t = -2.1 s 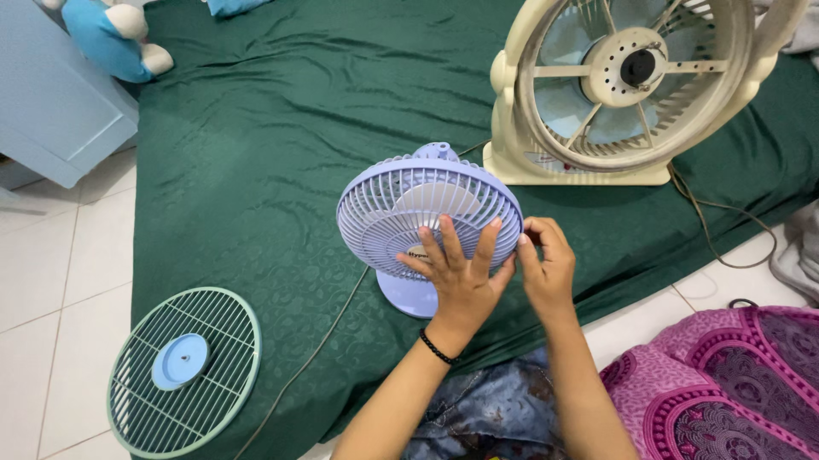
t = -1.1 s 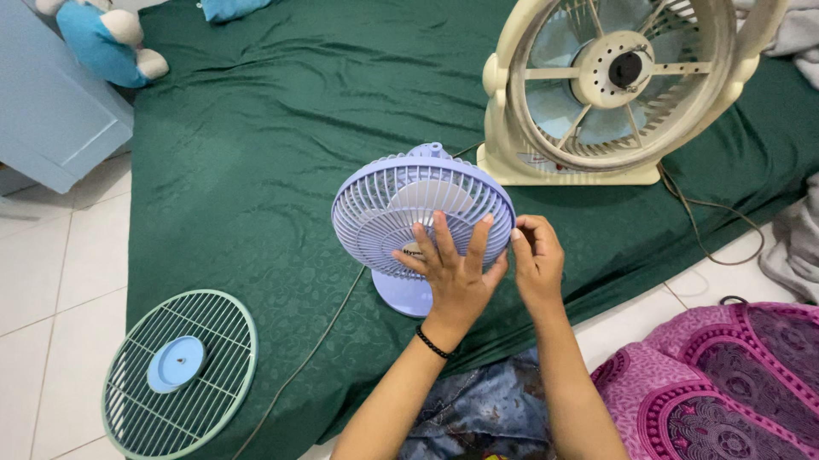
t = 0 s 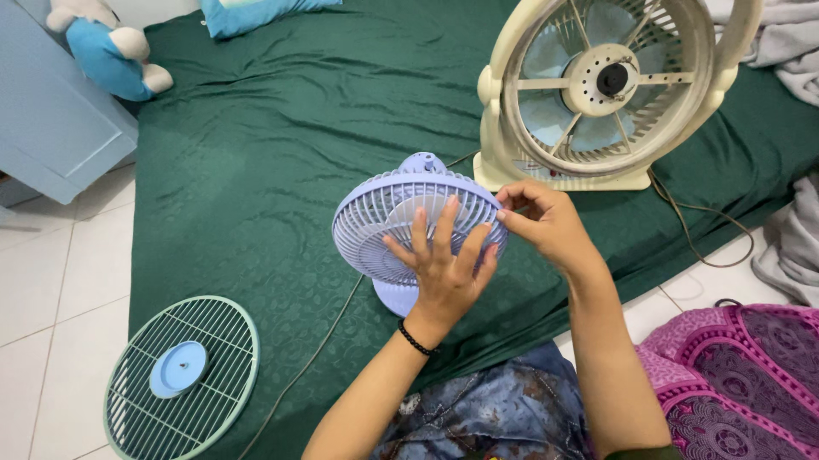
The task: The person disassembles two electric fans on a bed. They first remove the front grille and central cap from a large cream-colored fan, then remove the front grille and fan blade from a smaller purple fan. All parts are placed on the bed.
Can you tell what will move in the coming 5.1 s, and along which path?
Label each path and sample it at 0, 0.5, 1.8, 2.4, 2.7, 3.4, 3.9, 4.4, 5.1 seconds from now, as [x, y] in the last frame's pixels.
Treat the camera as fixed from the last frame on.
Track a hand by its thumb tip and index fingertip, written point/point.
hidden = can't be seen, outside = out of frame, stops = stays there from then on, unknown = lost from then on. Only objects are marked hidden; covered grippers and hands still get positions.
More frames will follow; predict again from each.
left hand: [495, 245]/[487, 225] [488, 235]/[494, 219] [482, 244]/[476, 234] [467, 265]/[467, 242] [464, 248]/[459, 218] [470, 239]/[463, 211] [470, 236]/[457, 201] [470, 262]/[453, 232] [482, 267]/[491, 249]
right hand: [498, 216]/[496, 202] [501, 210]/[503, 200] [490, 224]/[491, 214] [502, 220]/[502, 200] [485, 187]/[482, 164] [485, 205]/[484, 187] [518, 204]/[515, 188] [514, 247]/[513, 228] [498, 254]/[496, 238]

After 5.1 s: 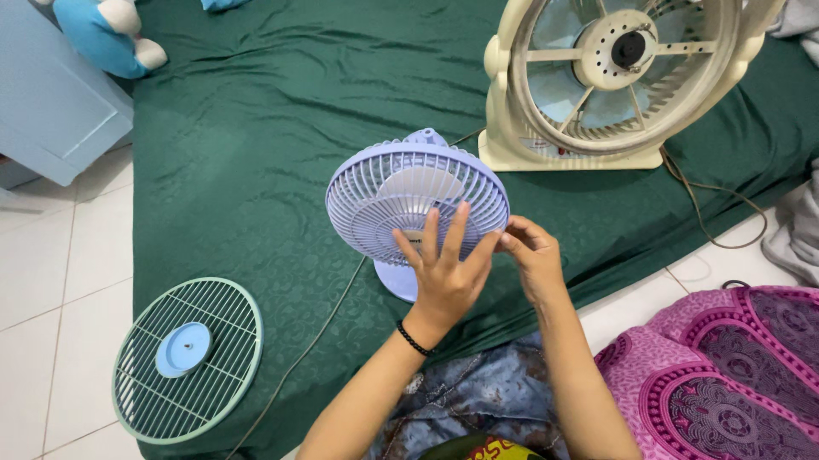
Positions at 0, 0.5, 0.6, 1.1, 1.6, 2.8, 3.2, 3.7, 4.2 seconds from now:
small purple desk fan: [417, 212] [421, 211] [420, 210] [414, 213] [409, 205] [416, 203] [420, 203] [432, 204] [436, 206]
left hand: [485, 249]/[495, 230] [496, 238]/[497, 227] [497, 235]/[498, 226] [501, 232]/[497, 221] [490, 233]/[485, 229] [474, 251]/[486, 229] [474, 248]/[486, 229] [458, 272]/[452, 252] [432, 273]/[432, 256]
right hand: [502, 235]/[501, 219] [508, 231]/[505, 217] [513, 226]/[512, 208] [506, 226]/[506, 208] [497, 218]/[499, 205] [487, 244]/[489, 225] [489, 242]/[486, 223] [491, 236]/[494, 219] [484, 245]/[481, 234]

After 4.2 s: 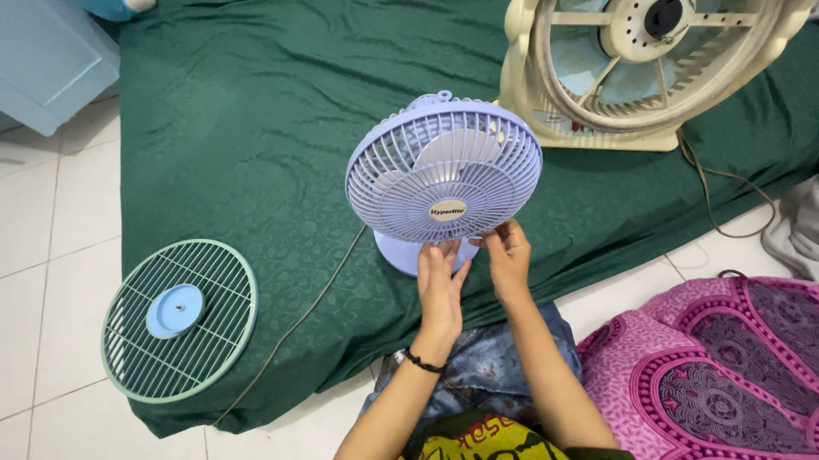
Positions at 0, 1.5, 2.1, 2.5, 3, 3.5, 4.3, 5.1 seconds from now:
small purple desk fan: [442, 181] [445, 143] [439, 138] [441, 131] [437, 141] [437, 134] [420, 136] [402, 129]
left hand: [433, 253]/[434, 234] [434, 202]/[432, 196] [438, 208]/[414, 187] [437, 201]/[420, 178] [433, 203]/[416, 184] [434, 203]/[412, 181] [440, 203]/[444, 189] [438, 204]/[447, 185]
right hand: [489, 226]/[487, 215] [489, 199]/[557, 166] [452, 221]/[487, 162] [450, 206]/[469, 168] [458, 209]/[465, 177] [481, 195]/[489, 152] [473, 193]/[474, 181] [456, 182]/[459, 172]

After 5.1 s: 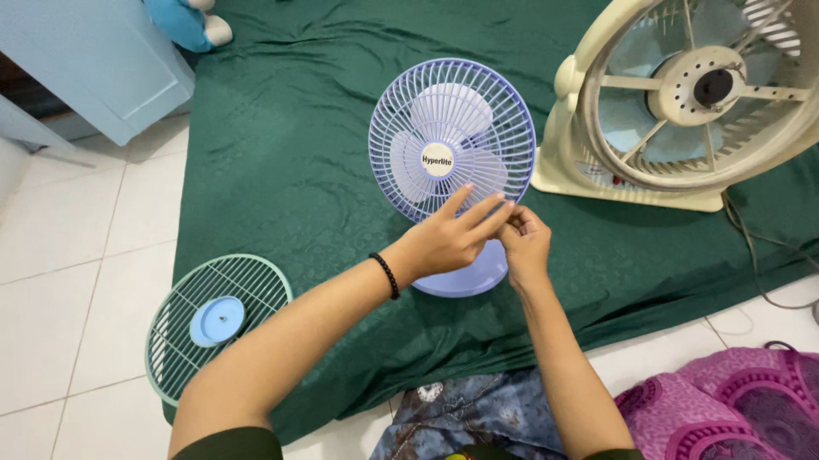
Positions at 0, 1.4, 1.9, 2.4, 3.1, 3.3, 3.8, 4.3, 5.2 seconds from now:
small purple desk fan: [450, 166] [447, 176] [445, 178] [444, 179] [457, 200] [460, 212] [450, 217] [449, 212] [450, 210]
left hand: [480, 239]/[491, 221] [486, 240]/[495, 228] [500, 224]/[500, 213] [495, 231]/[496, 218] [510, 264]/[512, 255] [522, 273]/[531, 258] [535, 238]/[531, 221] [528, 244]/[528, 222] [519, 234]/[527, 217]
right hand: [496, 219]/[499, 210] [518, 214]/[519, 205] [513, 218]/[512, 208] [506, 220]/[509, 214] [544, 226]/[547, 213] [555, 219]/[555, 205] [545, 220]/[544, 207] [537, 221]/[542, 215] [530, 250]/[528, 240]

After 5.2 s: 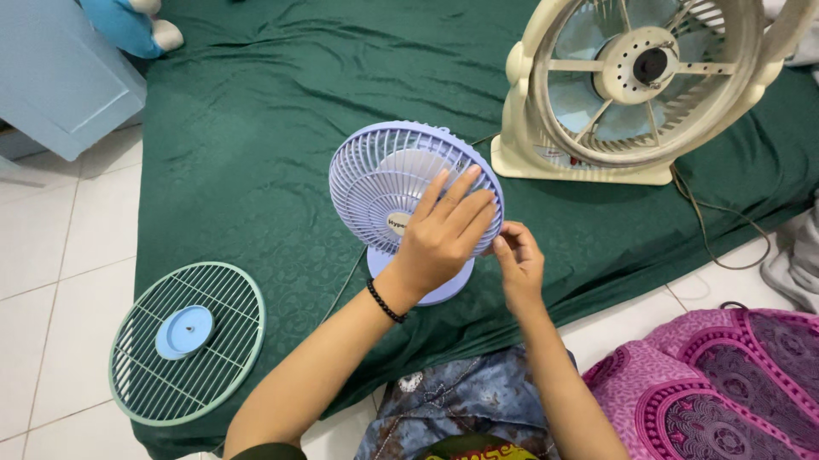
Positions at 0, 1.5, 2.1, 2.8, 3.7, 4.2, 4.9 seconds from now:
small purple desk fan: [416, 204] [414, 182] [403, 193] [411, 214] stops
left hand: [482, 222]/[488, 205] [462, 228]/[468, 208] [455, 250]/[459, 231] [459, 283]/[467, 271] [469, 251]/[471, 237] [462, 258]/[464, 231] [461, 262]/[469, 242]
right hand: [497, 239]/[495, 228] [482, 222]/[483, 212] [476, 235]/[477, 223] [492, 231]/[493, 217] [493, 229]/[497, 219] [483, 231]/[488, 222] [491, 232]/[493, 220]

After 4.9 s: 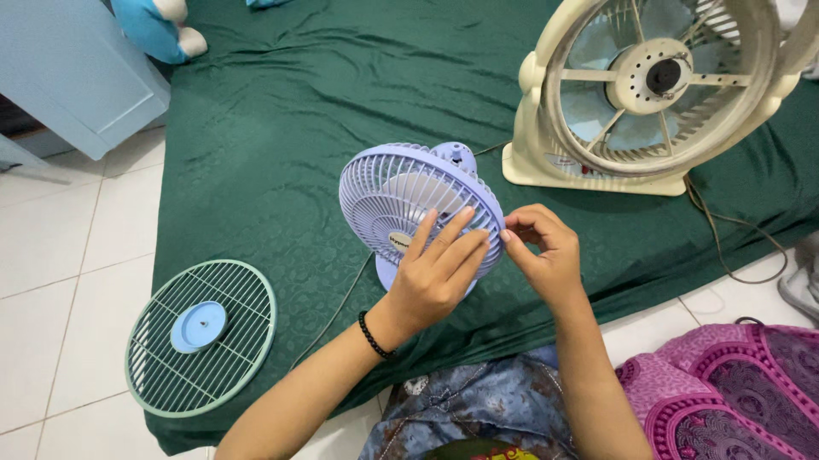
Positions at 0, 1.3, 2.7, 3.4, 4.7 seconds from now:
small purple desk fan: [421, 217] [430, 220] [431, 228] [448, 216] [448, 224]
left hand: [474, 261]/[482, 242] [462, 211]/[456, 195] [408, 234]/[367, 209] [393, 253]/[361, 226] [421, 193]/[417, 171]
right hand: [503, 233]/[505, 222] [491, 192]/[495, 180] [499, 246]/[510, 229] [527, 205]/[538, 164] [432, 221]/[471, 182]

